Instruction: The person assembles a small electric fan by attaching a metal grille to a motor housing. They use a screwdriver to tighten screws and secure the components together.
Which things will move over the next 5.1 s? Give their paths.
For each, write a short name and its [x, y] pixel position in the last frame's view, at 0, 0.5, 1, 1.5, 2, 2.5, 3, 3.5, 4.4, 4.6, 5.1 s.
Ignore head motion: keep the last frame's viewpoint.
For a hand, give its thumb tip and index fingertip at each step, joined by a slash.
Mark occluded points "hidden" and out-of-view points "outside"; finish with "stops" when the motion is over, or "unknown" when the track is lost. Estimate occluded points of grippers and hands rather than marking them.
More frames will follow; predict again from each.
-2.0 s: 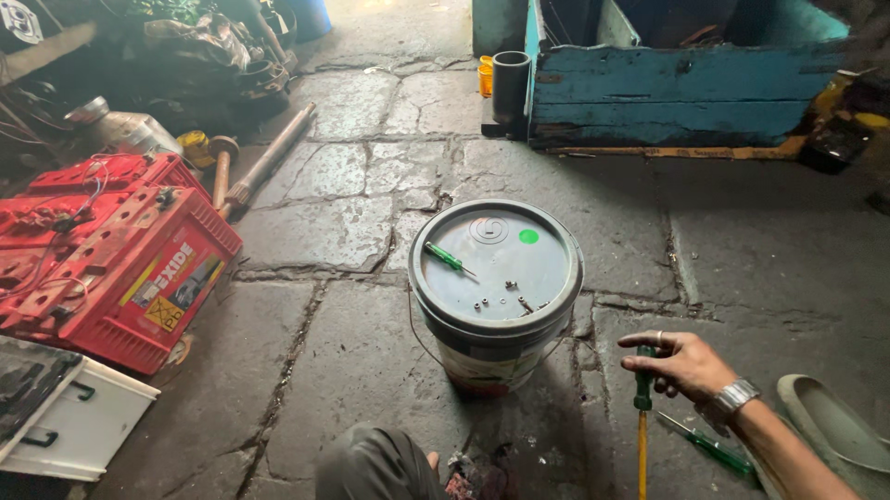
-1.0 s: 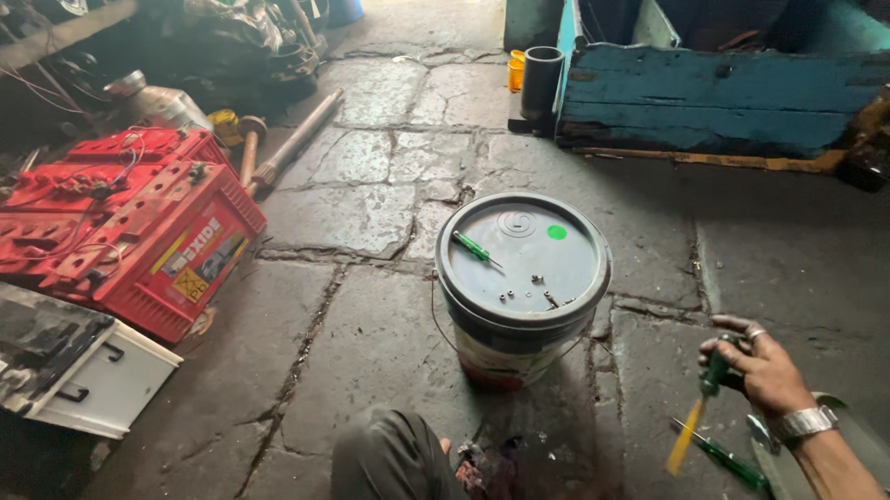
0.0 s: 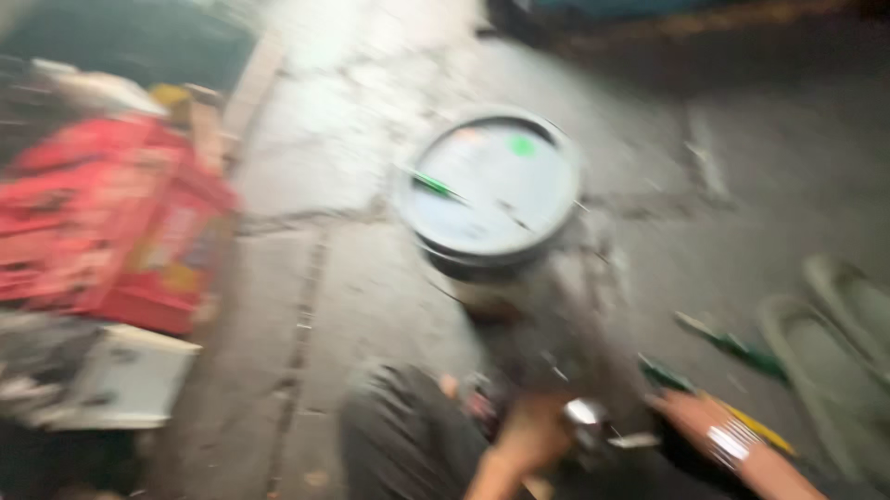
round chrome grille with black motor housing: [577, 424] [601, 430] [611, 445] [617, 442] [603, 445] [592, 433] [594, 437] [594, 433] [589, 449] stops
small silver wrench: [634, 440] [665, 391] stops
small metal screw: [521, 224] [521, 224] [521, 224] [527, 224] [628, 332] [638, 443] [643, 450] [644, 448] [644, 469] [645, 475] [646, 484]
left hand: [572, 421]/[590, 391] [605, 454]/[626, 438] [641, 486]/[657, 473] [651, 486]/[662, 475] [637, 486]/[641, 455] [629, 469]/[616, 438] [623, 486]/[620, 438] [627, 474]/[624, 437] outside/[626, 464] outside/[626, 468] outside/[628, 468]
right hand: [669, 413]/[651, 398] [675, 362]/[684, 340] [538, 205]/[536, 201] [530, 219]/[525, 216] [648, 333]/[645, 324] [646, 450]/[645, 437] [657, 452]/[655, 439] [661, 455]/[658, 440] [663, 478]/[661, 459] [664, 478]/[661, 460] [663, 486]/[662, 468]

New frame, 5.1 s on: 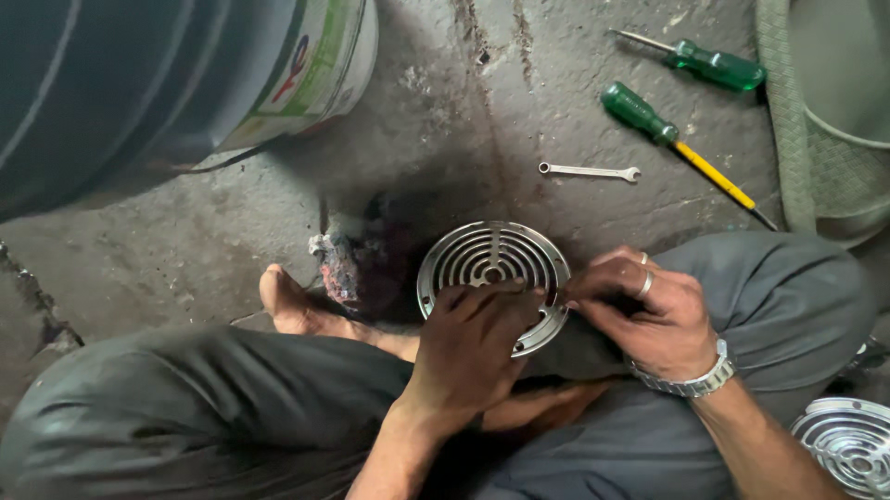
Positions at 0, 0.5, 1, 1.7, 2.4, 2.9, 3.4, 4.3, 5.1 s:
green-handled screwdriver with yellow shaft: [681, 147] [681, 147] [681, 147] [681, 147] [681, 147] [681, 147] [711, 91] [630, 149] [629, 150]
round chrome grille with black motor housing: [494, 287] [498, 281] [499, 281] [499, 281] [500, 271] [498, 263] stops
small metal screw: [562, 304] [529, 332] hidden hidden hidden hidden hidden hidden hidden
left hand: [521, 357]/[540, 304] [531, 343]/[540, 288] [523, 340]/[545, 293] [536, 338]/[547, 282] [522, 323]/[531, 271] [519, 307]/[528, 267] [520, 306]/[536, 266] [525, 303]/[541, 271] [521, 304]/[540, 273]
right hand: [582, 304]/[581, 291] [552, 341]/[549, 327] [550, 355]/[532, 336] [551, 341]/[541, 325] [573, 326]/[549, 314] [578, 295]/[570, 262] [688, 105]/[708, 79] [637, 119]/[629, 110] [634, 123]/[626, 111]

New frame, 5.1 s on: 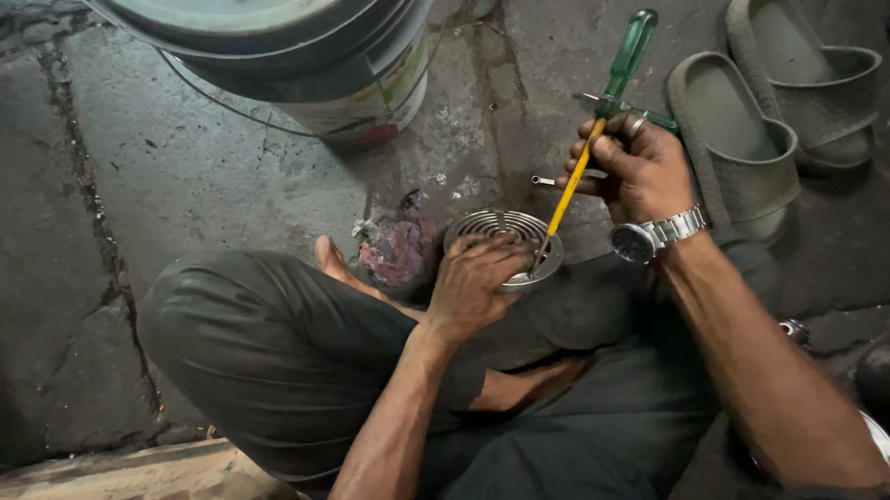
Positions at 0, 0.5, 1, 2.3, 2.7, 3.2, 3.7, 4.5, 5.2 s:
green-handled screwdriver with yellow shaft: [591, 143] [593, 145] [587, 144] [649, 88] [604, 130] [595, 148] stops
round chrome grille with black motor housing: [503, 249] [505, 250] [504, 250] [505, 245] [505, 236] [510, 235] [527, 239] stops
left hand: [518, 288]/[534, 257] [519, 289]/[534, 260] [518, 287]/[535, 256] [521, 261]/[528, 233] [491, 213]/[483, 200] [496, 208]/[480, 197] [506, 210]/[492, 201] stops
right hand: [595, 136]/[589, 131] [581, 162]/[584, 138] [564, 187]/[563, 166] [629, 108]/[621, 110] [596, 138]/[609, 124] outside outside outside outside

